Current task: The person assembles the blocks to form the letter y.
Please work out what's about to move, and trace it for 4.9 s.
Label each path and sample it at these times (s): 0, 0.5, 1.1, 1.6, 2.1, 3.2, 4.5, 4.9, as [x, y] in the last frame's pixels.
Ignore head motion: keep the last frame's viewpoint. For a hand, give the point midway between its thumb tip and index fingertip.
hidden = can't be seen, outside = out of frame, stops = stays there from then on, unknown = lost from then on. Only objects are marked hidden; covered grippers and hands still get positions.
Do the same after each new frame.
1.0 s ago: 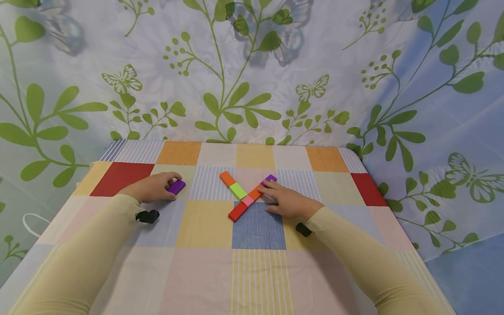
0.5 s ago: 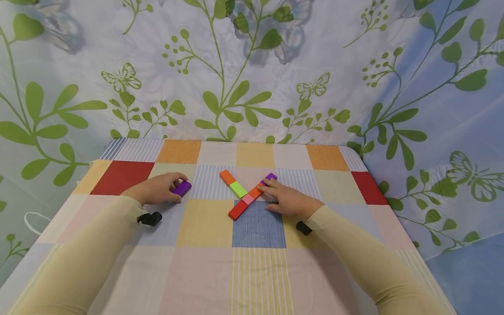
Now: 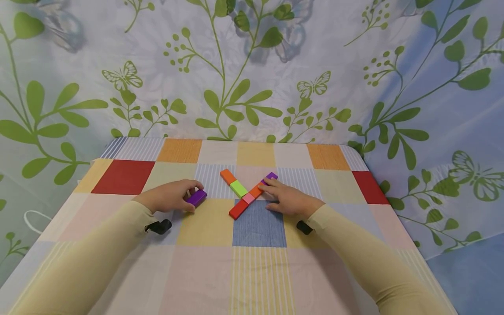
purple rectangular block: [197, 198] [212, 210] [222, 222] [223, 225] stops
left hand: [202, 201] [216, 215] [227, 227] [228, 230] [227, 231] [229, 227] stops

